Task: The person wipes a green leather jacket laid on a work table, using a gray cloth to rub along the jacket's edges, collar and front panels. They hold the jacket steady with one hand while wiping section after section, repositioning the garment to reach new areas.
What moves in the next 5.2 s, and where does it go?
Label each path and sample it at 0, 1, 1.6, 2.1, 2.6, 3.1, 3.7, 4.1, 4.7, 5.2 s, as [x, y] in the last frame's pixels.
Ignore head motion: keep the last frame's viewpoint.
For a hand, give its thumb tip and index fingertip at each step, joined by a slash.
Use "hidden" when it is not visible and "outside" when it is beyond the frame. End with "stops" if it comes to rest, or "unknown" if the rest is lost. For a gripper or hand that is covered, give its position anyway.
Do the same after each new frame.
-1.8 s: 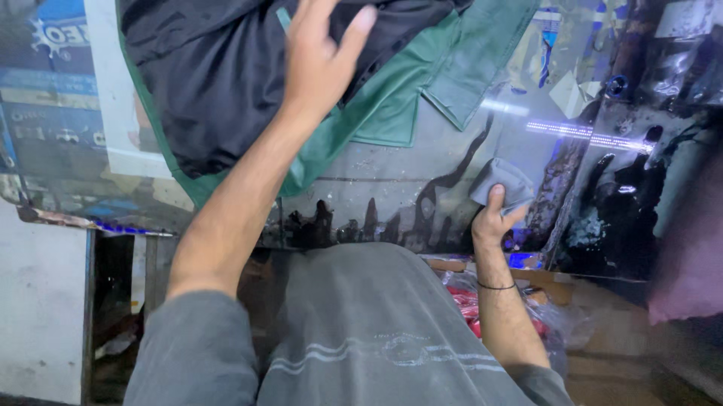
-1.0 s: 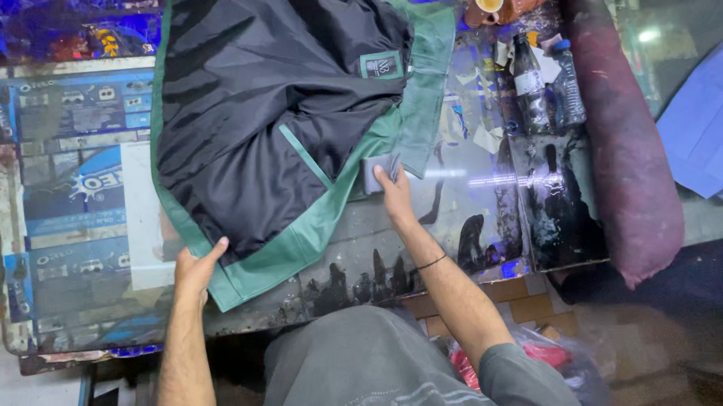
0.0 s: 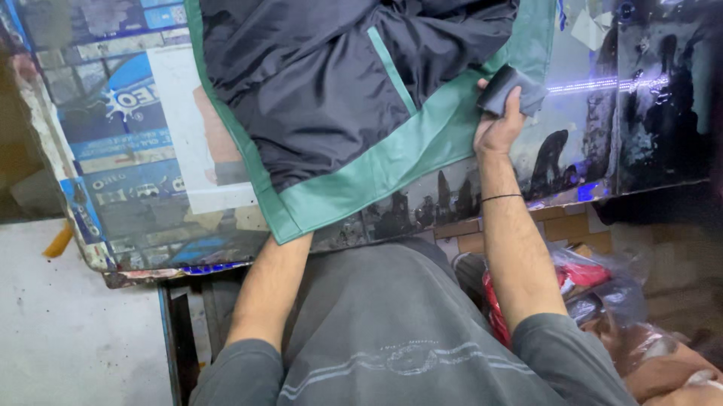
green leather jacket with black lining: [339, 73] [322, 105] [321, 104] [324, 91] [318, 103] [318, 106] [319, 104] [325, 90] [326, 77] [323, 85]
gray wiping cloth: [511, 92] [487, 120] [482, 125] [480, 127] [411, 204] [410, 206] [502, 142] [492, 156] [492, 151] [540, 116]
left hand: [302, 135]/[327, 126] [239, 203]/[224, 213] [398, 209]/[402, 169] [361, 178]/[350, 148] [349, 141]/[343, 141] [337, 140]/[333, 141] [396, 214]/[403, 179] [399, 204]/[409, 187] [451, 129]/[455, 87] [424, 175]/[426, 133]
right hand: [522, 84]/[517, 70] [491, 115]/[481, 101] [484, 123]/[474, 110] [483, 126]/[470, 112] [410, 214]/[395, 199] [411, 211]/[397, 197] [520, 137]/[488, 123] [502, 150]/[477, 130] [503, 149]/[485, 132] [554, 110]/[531, 97]

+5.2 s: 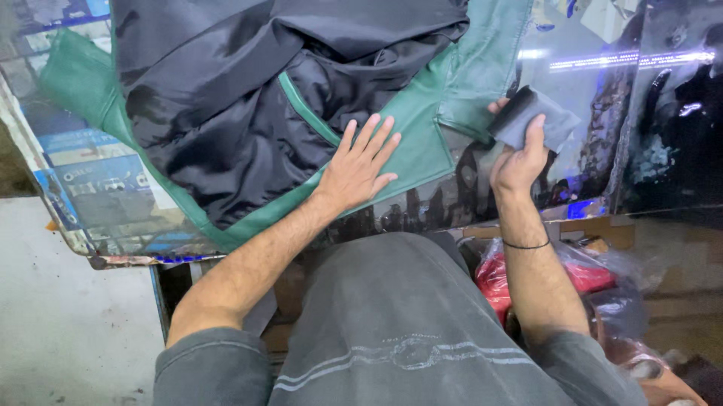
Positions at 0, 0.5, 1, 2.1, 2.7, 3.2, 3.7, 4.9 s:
green leather jacket with black lining: [282, 79] [279, 96] [286, 101] [278, 92] [275, 85] [278, 74] [274, 78] [274, 69]
gray wiping cloth: [532, 121] [556, 106] [546, 101] [498, 107] [490, 92] [468, 88] [447, 84] [481, 88]
left hand: [395, 180]/[397, 135] [405, 182]/[402, 138] [390, 200]/[386, 175] [430, 95]/[420, 65] [417, 65]/[402, 64] [402, 69]/[423, 52] [396, 73]/[393, 32] [411, 72]/[398, 61]
right hand: [547, 117]/[526, 96] [555, 105]/[531, 89] [554, 98]/[542, 83] [493, 105]/[511, 89] [481, 91]/[492, 80] [457, 82]/[464, 86] [449, 72]/[460, 80] [472, 75]/[486, 77]

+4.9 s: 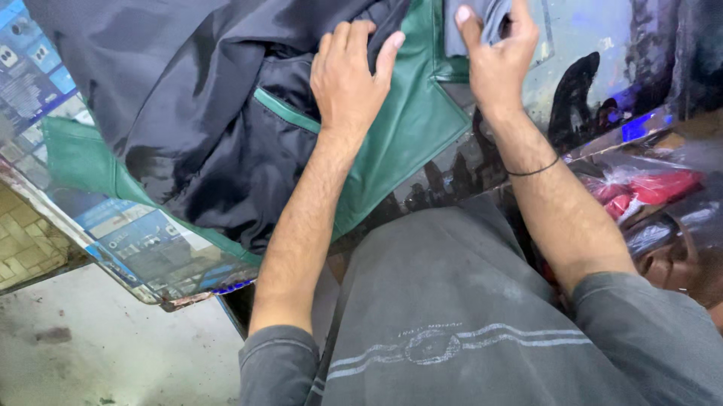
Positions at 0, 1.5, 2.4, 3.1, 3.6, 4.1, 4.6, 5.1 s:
green leather jacket with black lining: [243, 90] [267, 97] [273, 122] [276, 136] [273, 143] [287, 130] [270, 120] [264, 115]
gray wiping cloth: [479, 23] outside outside outside outside [721, 49] [489, 62] [497, 61]
left hand: [389, 36]/[371, 29] [398, 141]/[382, 113] [405, 143]/[392, 106] [424, 139]/[397, 93] [435, 163]/[410, 113] [436, 163]/[423, 148] [390, 149]/[378, 108] [427, 149]/[434, 110]
right hand: [464, 10]/[482, 6] outside outside outside outside [719, 43]/outside [502, 59]/[485, 36] [511, 65]/[492, 43]

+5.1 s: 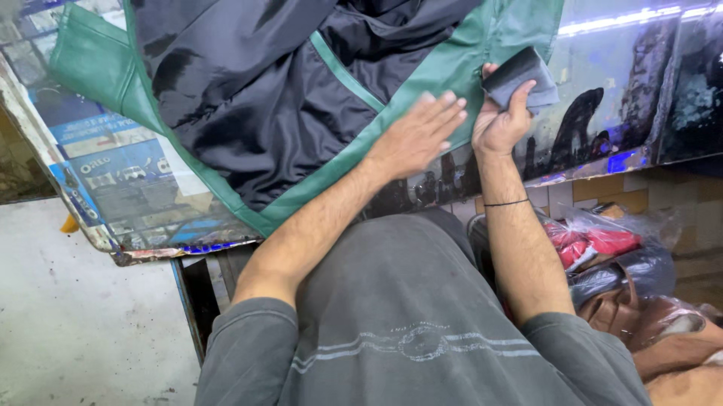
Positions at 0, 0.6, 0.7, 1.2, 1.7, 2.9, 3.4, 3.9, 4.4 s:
gray wiping cloth: [521, 79] [550, 126] [539, 130] [481, 119] [487, 77] [445, 135] [471, 59] [425, 100] [443, 94]
left hand: [446, 142]/[463, 105] [459, 139]/[476, 101] [464, 138]/[478, 99] [432, 155]/[415, 94] [432, 156]/[415, 94] [424, 157]/[401, 94] [422, 161]/[384, 95] [421, 161]/[383, 96] [404, 147]/[375, 97]
right hand: [533, 83]/[519, 64] [558, 126]/[551, 112] [533, 131]/[544, 116] [479, 136]/[481, 107] [488, 101]/[488, 70] [460, 126]/[462, 102] [449, 91]/[448, 65] [443, 96]/[433, 69] [464, 96]/[463, 68]

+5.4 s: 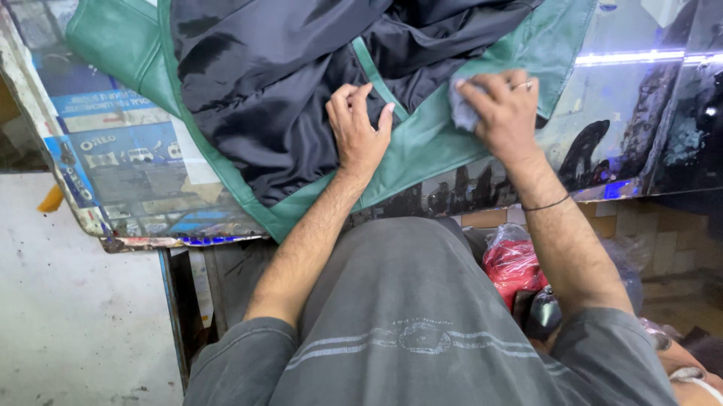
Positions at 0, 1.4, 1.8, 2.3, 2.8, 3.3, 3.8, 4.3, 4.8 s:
green leather jacket with black lining: [333, 73] [334, 75] [333, 76] [332, 80] [332, 82] [332, 87] [331, 85] [323, 85] [334, 67]
gray wiping cloth: [464, 103] [473, 155] [503, 173] [525, 181] [455, 170] [450, 170] [449, 170] [447, 170] [466, 182]
left hand: [390, 107]/[369, 86] [410, 187]/[421, 155] [411, 181]/[408, 174] [416, 180]/[428, 149] [401, 169]/[405, 148] [369, 97]/[349, 86] [371, 97]/[363, 87] [403, 121]/[393, 97] [407, 166]/[412, 134]
right hand: [496, 94]/[480, 77] [485, 149]/[458, 128] [517, 167]/[491, 143] [520, 183]/[524, 156] [464, 160]/[432, 146] [458, 161]/[432, 146] [455, 161]/[431, 145] [451, 162]/[429, 146] [473, 174]/[451, 161]

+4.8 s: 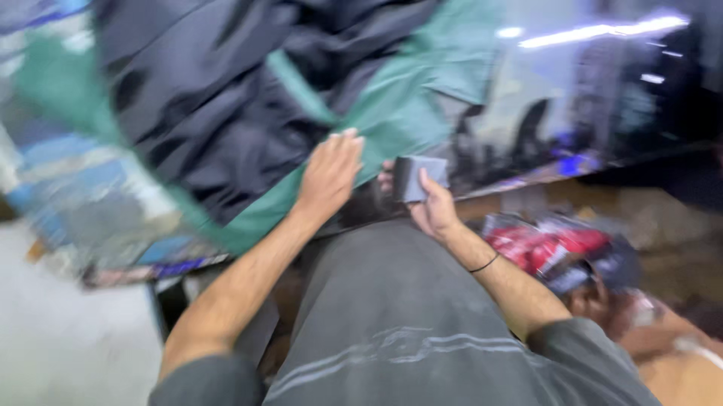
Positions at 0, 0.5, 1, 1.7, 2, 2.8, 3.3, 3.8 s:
green leather jacket with black lining: [265, 85] [282, 73] [288, 84] [281, 85] [325, 58] [283, 58] [262, 69] [263, 86]
gray wiping cloth: [419, 178] [650, 120] [643, 130] [652, 113] [657, 99] [638, 119] [438, 167] [378, 158]
left hand: [357, 170]/[355, 138] [365, 189]/[361, 156] [378, 178]/[370, 147] [366, 172]/[357, 167] [372, 181]/[360, 166] [356, 157]/[354, 130] [322, 105]/[327, 114] [330, 119]/[335, 112]
right hand: [423, 169]/[402, 159] [660, 117]/[678, 109] [652, 117]/[664, 105] [659, 103]/[674, 98] [680, 105]/[690, 99] [645, 121]/[662, 117] [446, 165]/[416, 148] [386, 153]/[338, 140]

